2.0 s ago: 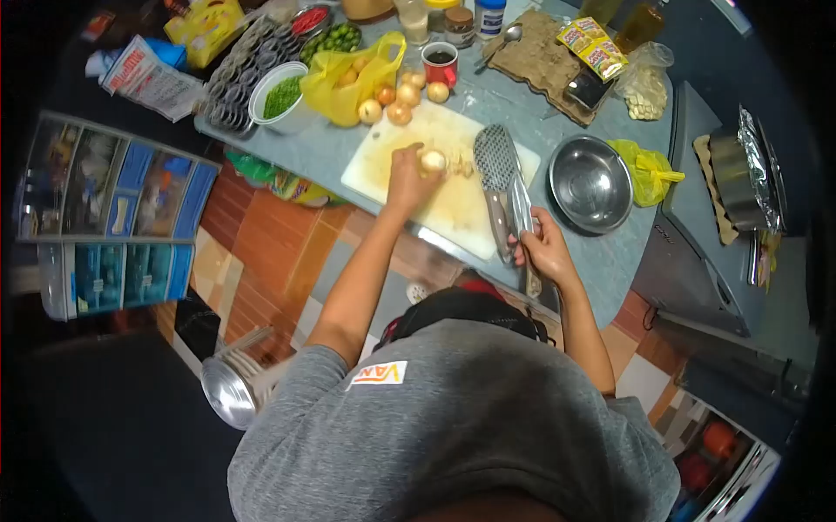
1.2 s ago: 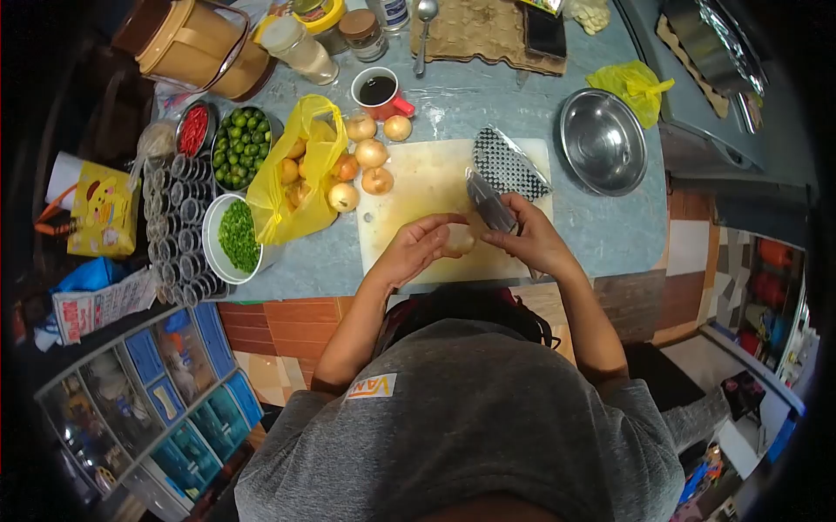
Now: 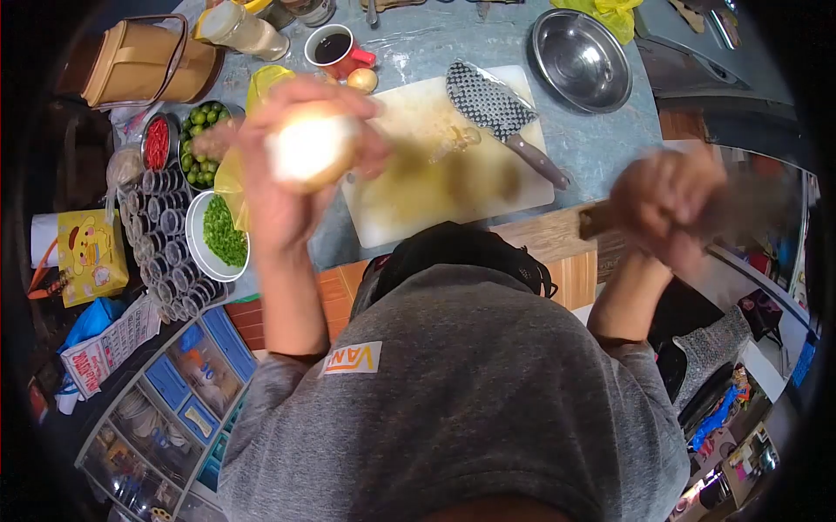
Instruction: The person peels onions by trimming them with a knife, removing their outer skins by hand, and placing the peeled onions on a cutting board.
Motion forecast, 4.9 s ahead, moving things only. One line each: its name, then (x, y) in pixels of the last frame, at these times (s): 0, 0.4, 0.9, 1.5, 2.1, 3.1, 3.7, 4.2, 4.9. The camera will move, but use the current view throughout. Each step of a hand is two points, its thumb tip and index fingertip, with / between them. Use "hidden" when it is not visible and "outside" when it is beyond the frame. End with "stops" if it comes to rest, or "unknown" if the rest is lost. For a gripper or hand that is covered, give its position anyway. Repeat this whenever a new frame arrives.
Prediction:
small pale onion: (311, 146) (427, 136) (430, 127) (422, 118) (423, 125) (428, 113) (432, 116) (442, 101) (432, 94)
small kitchen knife: (718, 209) (473, 119) (458, 112) (453, 114) (471, 119) (451, 128) (471, 110) (476, 90) (469, 137)
left hand: (235, 152)/(319, 114) (398, 108)/(439, 116) (403, 94)/(439, 104) (400, 97)/(430, 101) (398, 107)/(429, 107) (404, 98)/(430, 106) (410, 93)/(439, 103) (428, 72)/(458, 84) (408, 73)/(441, 84)
right hand: (644, 238)/(651, 194) (451, 143)/(472, 128) (438, 140)/(465, 122) (439, 133)/(465, 127) (458, 139)/(476, 128) (437, 146)/(466, 141) (451, 130)/(473, 118) (451, 114)/(475, 100) (453, 156)/(478, 151)

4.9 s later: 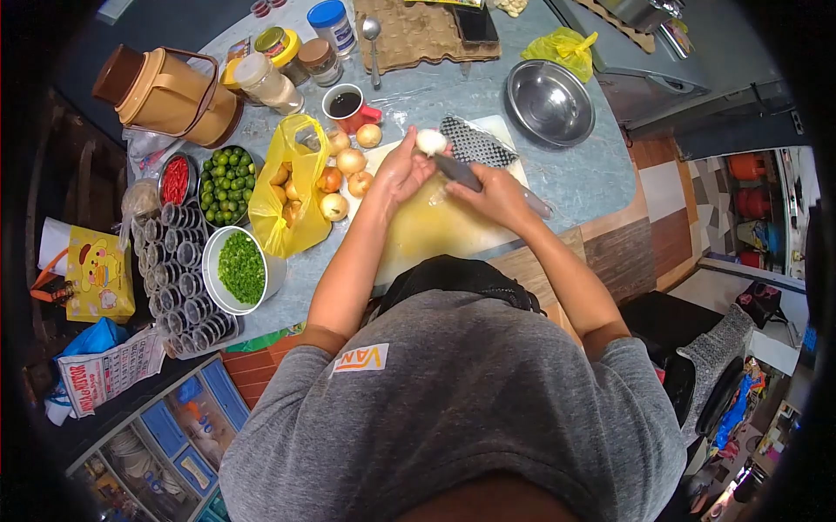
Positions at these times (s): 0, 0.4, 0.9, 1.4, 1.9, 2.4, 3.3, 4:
small pale onion: (430, 142) (431, 153) (427, 158) (430, 158) (432, 158) (431, 153) (430, 168) (425, 159)
small kitchen knife: (462, 175) (454, 150) (476, 123) (465, 148) (459, 145) (447, 178) (454, 156) (446, 204)
left hand: (411, 125)/(437, 134) (416, 139)/(435, 145) (410, 145)/(434, 151) (410, 142)/(438, 149) (416, 136)/(440, 143) (418, 134)/(442, 147) (419, 144)/(442, 156) (406, 136)/(433, 150)
right hand: (451, 191)/(470, 187) (441, 166)/(464, 160) (465, 131)/(482, 136) (451, 164)/(467, 152) (444, 165)/(463, 154) (438, 194)/(456, 180) (438, 178)/(455, 161) (435, 216)/(454, 203)

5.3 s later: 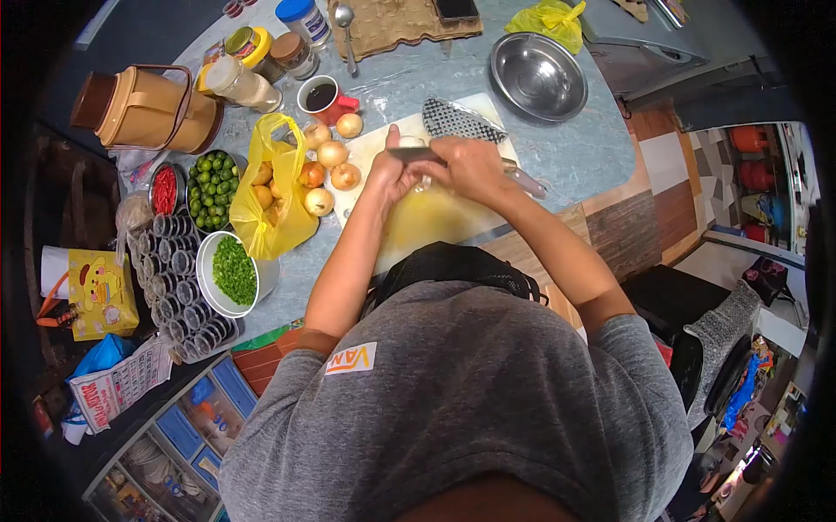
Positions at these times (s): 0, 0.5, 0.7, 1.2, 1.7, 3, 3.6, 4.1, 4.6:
small kitchen knife: (425, 154) (447, 147) (441, 145) (433, 146) (423, 182) (435, 135) (451, 133) (449, 133) (464, 132)
left hand: (393, 125)/(422, 139) (380, 132)/(418, 143) (383, 130)/(421, 149) (395, 127)/(424, 150) (393, 122)/(419, 143) (403, 141)/(411, 132) (412, 146)/(418, 122) (417, 150)/(411, 120) (424, 164)/(421, 130)
right hand: (416, 171)/(437, 160) (439, 165)/(457, 155) (425, 169)/(448, 153) (419, 168)/(436, 152) (414, 201)/(432, 181) (423, 151)/(446, 145) (431, 142)/(446, 140) (432, 139)/(441, 143) (446, 151)/(466, 139)

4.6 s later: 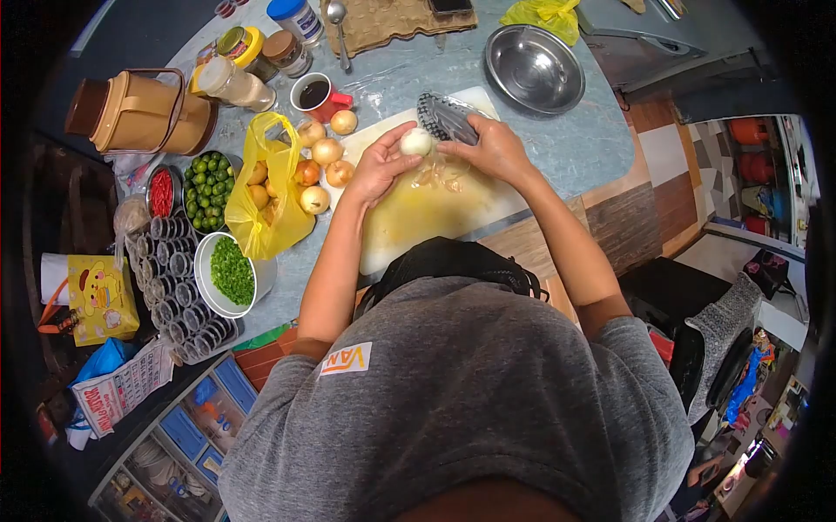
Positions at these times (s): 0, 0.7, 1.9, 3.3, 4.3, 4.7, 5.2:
small pale onion: (415, 142) (415, 141) (408, 186) hidden (354, 248) (410, 172) (407, 168)
small kitchen knife: (458, 127) (455, 127) (445, 150) (456, 145) (445, 140) stops
left hand: (419, 159)/(415, 125) (414, 149)/(415, 130) (406, 189)/(411, 171) (506, 474)/(543, 424) (421, 368)/(478, 193) (395, 166)/(415, 155) (384, 159)/(408, 152)
right hand: (441, 146)/(462, 134) (441, 138)/(454, 141) (446, 163)/(459, 154) (458, 161)/(466, 148) (466, 160)/(472, 149) (447, 140)/(453, 140) (434, 151)/(455, 144)

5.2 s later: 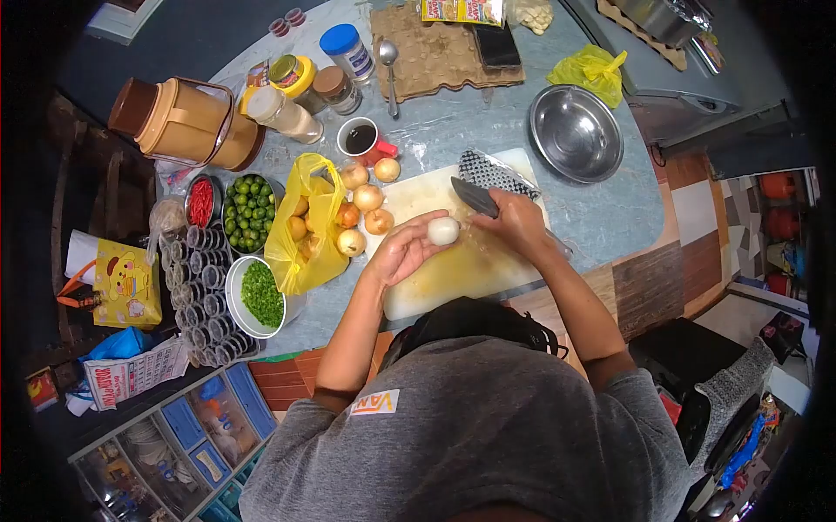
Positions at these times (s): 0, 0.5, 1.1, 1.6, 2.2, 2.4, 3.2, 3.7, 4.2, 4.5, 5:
small pale onion: (443, 231) (434, 230) (434, 229) (437, 225) (436, 229) (436, 217) (431, 231) (430, 222) (421, 217) (419, 206) (429, 204)
small kitchen knife: (481, 202) (457, 212) (453, 215) (467, 205) (454, 216) (463, 235) (456, 213) (460, 235) (482, 228) (493, 211) (495, 202)
left hand: (422, 220)/(446, 214) (421, 213)/(444, 212) (423, 206)/(445, 208) (430, 201)/(448, 214) (438, 201)/(448, 220) (429, 195)/(444, 217) (431, 206)/(446, 227) (425, 201)/(447, 221) (430, 228)/(420, 208) (425, 221)/(423, 194) (420, 205)/(418, 179)
right hand: (471, 217)/(491, 210) (450, 240)/(467, 215) (449, 231)/(467, 217) (458, 226)/(476, 208) (451, 234)/(469, 219) (460, 252)/(477, 237) (446, 234)/(467, 216) (455, 253)/(471, 237) (484, 245)/(486, 229) (485, 224)/(500, 218) (493, 223)/(504, 208)

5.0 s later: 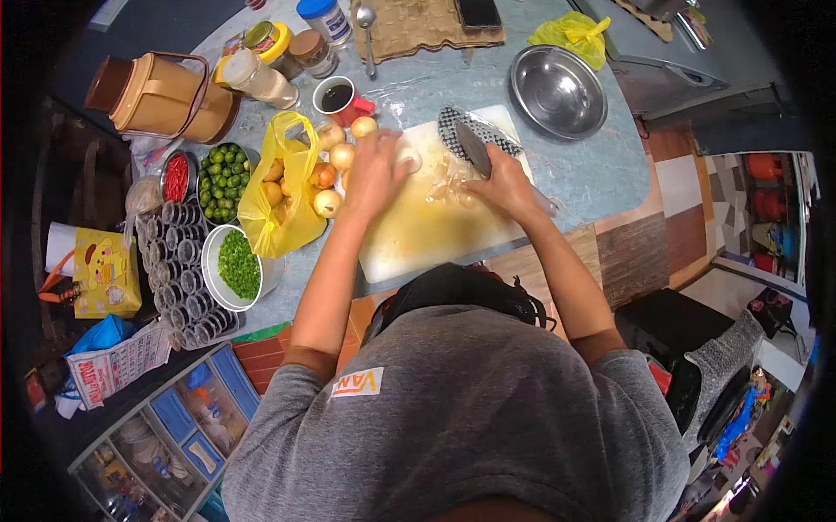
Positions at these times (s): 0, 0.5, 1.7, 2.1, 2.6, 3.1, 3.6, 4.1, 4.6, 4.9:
small kitchen knife: (477, 154) (458, 188) (444, 220) (436, 210) (441, 208) (436, 209) (436, 209) (442, 225) (444, 233) (438, 229)
small yellow onion: (364, 127) hidden (420, 220) (422, 216) (423, 214) (422, 216) (408, 225) (416, 230) stops
left hand: (398, 158)/(396, 133) (368, 137)/(371, 123) (433, 223)/(414, 210) (434, 220)/(415, 206) (434, 219)/(415, 203) (433, 223)/(413, 205) (421, 236)/(403, 211) (426, 240)/(408, 224) stops
right hand: (475, 176)/(486, 160) (474, 201)/(472, 188) (465, 238)/(471, 232) (461, 236)/(465, 226) (463, 230)/(464, 223) (453, 228)/(459, 222) (454, 226)/(460, 224) (463, 250)/(466, 239) (470, 252)/(472, 243) (466, 252)/(466, 239)

